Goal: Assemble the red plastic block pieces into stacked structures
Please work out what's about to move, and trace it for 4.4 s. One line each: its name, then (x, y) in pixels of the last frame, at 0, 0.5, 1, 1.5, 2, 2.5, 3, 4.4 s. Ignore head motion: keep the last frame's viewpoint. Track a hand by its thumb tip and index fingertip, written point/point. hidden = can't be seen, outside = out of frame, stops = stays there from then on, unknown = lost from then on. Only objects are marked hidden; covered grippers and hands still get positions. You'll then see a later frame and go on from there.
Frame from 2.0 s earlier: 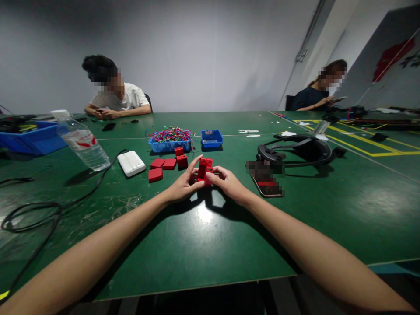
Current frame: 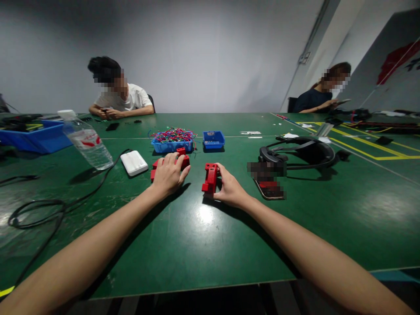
red plastic block housing: (211, 179) (208, 180) (204, 183) (203, 184) (204, 184) (207, 186) (204, 178) (205, 177)
flat red plastic cover: (153, 175) (151, 176) (171, 177) (191, 178) (192, 179) (204, 181) (214, 182) (223, 168)
left hand: (189, 166)/(187, 159) (185, 174)/(169, 159) (198, 187)/(205, 180) (195, 179)/(192, 171) (200, 192)/(205, 166) (207, 207)/(210, 170) (208, 195)/(202, 166) (206, 195)/(202, 163)
right hand: (205, 195)/(209, 164) (203, 197)/(206, 170) (202, 203)/(202, 169) (203, 204)/(201, 169) (204, 204)/(203, 170) (208, 207)/(205, 171) (207, 197)/(207, 180) (231, 160)/(222, 162)

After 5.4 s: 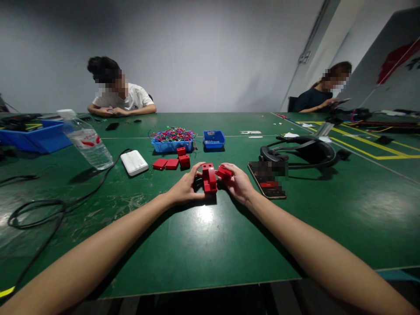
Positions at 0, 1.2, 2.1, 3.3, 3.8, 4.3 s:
right hand: (222, 167)/(224, 165) (215, 171)/(216, 162) (216, 169)/(225, 164) (216, 173)/(224, 162) (229, 159)/(229, 159) (224, 160)/(225, 162)

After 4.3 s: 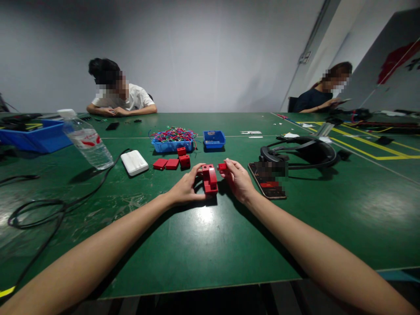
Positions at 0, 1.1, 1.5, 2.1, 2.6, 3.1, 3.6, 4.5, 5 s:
red plastic block housing: (209, 179) (207, 170) (207, 171) (207, 172) (204, 176) (204, 178) (208, 178) stops
flat red plastic cover: (224, 167) (208, 180) (212, 180) (206, 183) (205, 183) (206, 182) (214, 180) (213, 181) (210, 183)
left hand: (209, 198)/(208, 164) (208, 194)/(205, 164) (209, 195)/(206, 164) (210, 197)/(209, 166) (209, 196)/(209, 165) (208, 195)/(209, 165) (210, 196)/(208, 164) (209, 196)/(209, 164) (207, 189)/(207, 163)
right hand: (225, 160)/(226, 163) (210, 185)/(210, 182) (209, 186)/(215, 190) (204, 190)/(208, 189) (207, 189)/(204, 182) (210, 192)/(202, 173) (207, 190)/(205, 171) (207, 191)/(205, 171) (210, 193)/(204, 174)

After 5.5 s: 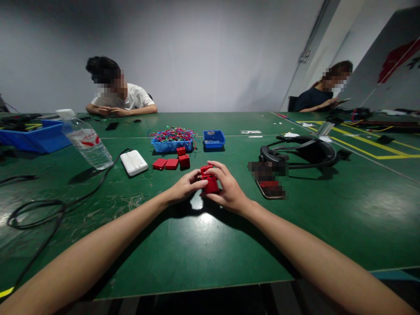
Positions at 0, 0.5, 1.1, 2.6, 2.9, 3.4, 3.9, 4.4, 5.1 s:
red plastic block housing: (208, 177) (207, 177) (206, 180) (206, 186) (208, 180) (224, 171) (229, 162) (229, 161) (239, 154)
flat red plastic cover: (211, 184) (208, 181) (207, 185) (208, 190) (208, 182) (225, 165) (229, 159) (229, 158) (240, 149)
left hand: (208, 182)/(212, 171) (206, 179)/(209, 171) (211, 179)/(209, 179) (209, 179)/(208, 174) (215, 192)/(210, 170) (212, 197)/(213, 184) stops
right hand: (204, 195)/(204, 174) (202, 189)/(207, 164) (201, 194)/(202, 172) (201, 213)/(203, 164) (207, 200)/(207, 165) (214, 181)/(227, 155) (212, 183)/(206, 171) (222, 176)/(220, 174) (234, 172)/(231, 164)

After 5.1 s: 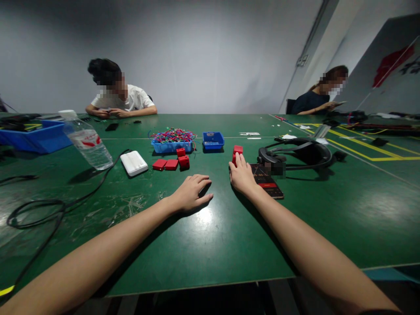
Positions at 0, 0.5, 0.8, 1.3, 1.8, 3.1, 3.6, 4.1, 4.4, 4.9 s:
red plastic block housing: (183, 159) (183, 159) (185, 159) (188, 161) (211, 182) (212, 175) (214, 175) (208, 176) (208, 181) (208, 180)
left hand: (212, 196)/(212, 183) (207, 187)/(210, 180) (191, 173)/(187, 156) (194, 176)/(192, 160) (210, 200)/(210, 186) (201, 183)/(208, 179) (202, 183)/(209, 172) unknown
right hand: (233, 172)/(230, 164) (217, 187)/(209, 178) (217, 184)/(210, 177) (217, 185)/(210, 177) (223, 174)/(217, 171) (213, 177)/(212, 178) (214, 177)/(213, 177) (210, 180)/(208, 180) (209, 178)/(208, 184) (210, 177)/(207, 183)

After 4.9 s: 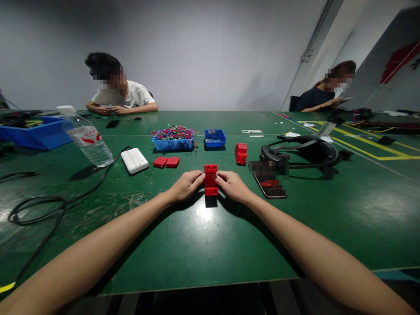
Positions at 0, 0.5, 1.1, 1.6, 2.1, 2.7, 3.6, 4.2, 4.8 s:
red plastic block housing: (211, 179) (210, 179) (211, 179) (210, 180) (210, 179) (210, 180) (209, 180) (215, 170) (214, 171)
left hand: (205, 176)/(205, 184) (205, 176)/(206, 182) (205, 176)/(206, 182) (205, 175)/(206, 182) (206, 176)/(206, 182) (206, 177)/(208, 181) (205, 175)/(207, 180) (208, 179)/(209, 169) (204, 179)/(203, 163)
right hand: (212, 176)/(208, 182) (212, 176)/(208, 179) (212, 176)/(207, 178) (212, 178)/(208, 177) (212, 176)/(208, 179) (212, 176)/(207, 179) (210, 180)/(206, 178) (214, 172)/(215, 171) (213, 170)/(212, 170)

